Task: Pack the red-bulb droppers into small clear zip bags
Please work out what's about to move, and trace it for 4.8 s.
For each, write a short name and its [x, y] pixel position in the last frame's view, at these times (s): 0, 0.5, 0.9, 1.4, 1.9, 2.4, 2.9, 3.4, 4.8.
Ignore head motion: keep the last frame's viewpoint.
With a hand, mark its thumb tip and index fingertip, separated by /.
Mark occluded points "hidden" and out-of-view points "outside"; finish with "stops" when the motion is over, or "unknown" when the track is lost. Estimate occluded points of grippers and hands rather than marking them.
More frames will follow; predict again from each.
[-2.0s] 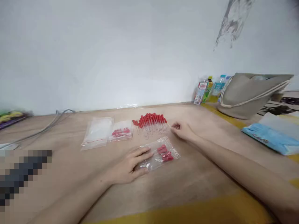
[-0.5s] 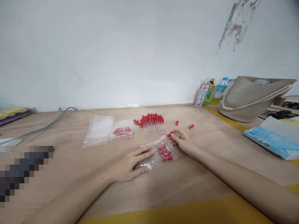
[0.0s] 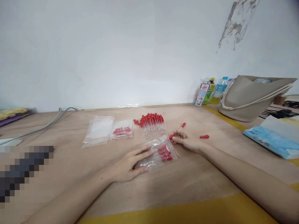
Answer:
small clear zip bag: [157, 152] [157, 153] hidden hidden hidden [157, 153] [156, 153] [156, 153] [135, 134]
red-bulb dropper: [170, 139] [169, 139] [170, 139] [179, 128] [178, 130] [176, 132] [165, 139] [157, 146] hidden
red-bulb dropper: [201, 137] [201, 137] [201, 137] [201, 137] [201, 137] [201, 137] [201, 137] [201, 137] [192, 138]
red-bulb dropper: [182, 127] [182, 127] [182, 127] [182, 127] [182, 127] [182, 127] [182, 127] [182, 127] [187, 132]
right hand: [171, 139]/[172, 137] [172, 139]/[171, 137] [175, 139]/[174, 136] [186, 122]/[187, 122] [185, 123]/[187, 124] [183, 126]/[185, 126] [170, 138]/[171, 136] [162, 143]/[164, 143] [192, 143]/[194, 136]

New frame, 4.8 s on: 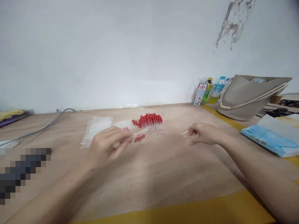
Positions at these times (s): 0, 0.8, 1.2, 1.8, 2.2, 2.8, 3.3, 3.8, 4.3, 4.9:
small clear zip bag: [133, 135] [121, 128] stops
small clear zip bag: hidden [101, 125] [100, 128] [101, 130] [149, 168] [150, 159] [149, 159] stops
red-bulb dropper: [190, 138] [184, 132] [183, 133] [159, 136] hidden hidden hidden hidden hidden hidden
red-bulb dropper: [185, 132] [186, 126] [183, 128] [160, 131] hidden hidden hidden hidden hidden hidden
red-bulb dropper: hidden hidden hidden hidden [156, 117] [168, 127] [178, 145] [176, 147] [163, 156] [156, 155]
left hand: [129, 141]/[134, 138] [101, 128]/[100, 125] [99, 134]/[99, 134] [102, 127]/[100, 128] [142, 161]/[148, 151] [148, 167]/[153, 156] [148, 166]/[155, 154] [148, 166]/[154, 154] [148, 165]/[155, 153] [147, 164]/[154, 151]
right hand: [191, 143]/[192, 136] [190, 130]/[188, 130] [186, 133]/[186, 135] [163, 135]/[158, 134] [156, 118]/[159, 116] [168, 131]/[164, 127] [180, 146]/[178, 148] [177, 149]/[175, 151] [166, 159]/[164, 157] [162, 158]/[159, 153]

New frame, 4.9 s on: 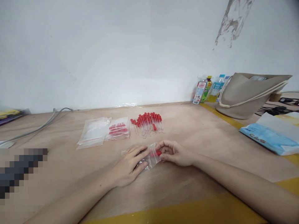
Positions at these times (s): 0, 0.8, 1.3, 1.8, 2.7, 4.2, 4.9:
small clear zip bag: [146, 157] [152, 155] [152, 154] [152, 153] stops
red-bulb dropper: hidden hidden hidden hidden hidden [181, 135] [173, 146]
right hand: [160, 157]/[158, 152] [166, 151]/[165, 153] [161, 150]/[161, 153] [165, 144]/[165, 154] [164, 142]/[165, 140] [188, 138]/[188, 138] [177, 146]/[175, 146]

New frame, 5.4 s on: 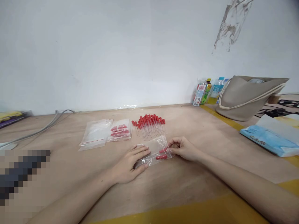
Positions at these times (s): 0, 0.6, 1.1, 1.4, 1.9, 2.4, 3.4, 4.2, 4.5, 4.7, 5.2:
red-bulb dropper: hidden [165, 126] [168, 123] [178, 132] [167, 146] [163, 149] [156, 152] [157, 153] [156, 153] [156, 153] hidden
red-bulb dropper: hidden hidden hidden hidden hidden hidden [163, 123] [178, 138] [171, 138] [164, 144] [155, 149]
left hand: [147, 166]/[152, 151] [144, 160]/[150, 152] [144, 163]/[143, 162] [144, 162]/[146, 159] [145, 163]/[148, 148] [145, 163]/[150, 148] [144, 162]/[143, 161] [146, 164]/[149, 151] [146, 164]/[148, 149] stops
right hand: [165, 151]/[168, 150] [167, 126]/[168, 124] [167, 124]/[167, 122] [177, 130]/[180, 122] [171, 145]/[171, 144] [170, 148]/[166, 146] [161, 120]/[162, 121] [180, 128]/[182, 128] [176, 131]/[180, 132] [169, 142]/[172, 140] [163, 147]/[163, 149]

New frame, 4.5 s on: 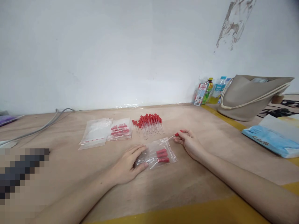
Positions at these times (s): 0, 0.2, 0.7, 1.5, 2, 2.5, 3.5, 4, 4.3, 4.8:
red-bulb dropper: [172, 138] [165, 144] [156, 149] [155, 149] [155, 149] [155, 149] hidden hidden hidden hidden
red-bulb dropper: hidden hidden hidden [168, 122] [172, 124] [175, 126] [173, 136] [159, 147] [157, 148] [156, 147]
right hand: [177, 131]/[181, 131] [170, 141]/[173, 139] [163, 146]/[164, 148] [166, 120]/[167, 120] [170, 122]/[169, 121] [175, 123]/[174, 118] [173, 133]/[178, 133] [164, 145]/[167, 145] [161, 143]/[165, 146] [164, 144]/[165, 144]

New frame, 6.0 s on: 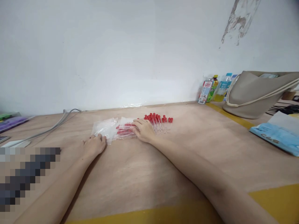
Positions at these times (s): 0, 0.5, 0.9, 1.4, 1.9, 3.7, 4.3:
small clear zip bag: [104, 130] [106, 130] [139, 171] [150, 158] [150, 158] [155, 156] [157, 155]
red-bulb dropper: hidden [171, 124] [172, 123] [173, 122] [172, 142] [160, 160] [161, 161]
left hand: [104, 137]/[102, 139] [118, 136]/[115, 143] [145, 159]/[149, 148] [155, 164]/[158, 152] [152, 167]/[158, 154] [150, 170]/[156, 152] [150, 168]/[158, 158]
right hand: [131, 128]/[132, 126] [168, 139]/[167, 139] [172, 121]/[173, 120] [173, 116]/[174, 117] [177, 130]/[178, 129] unknown

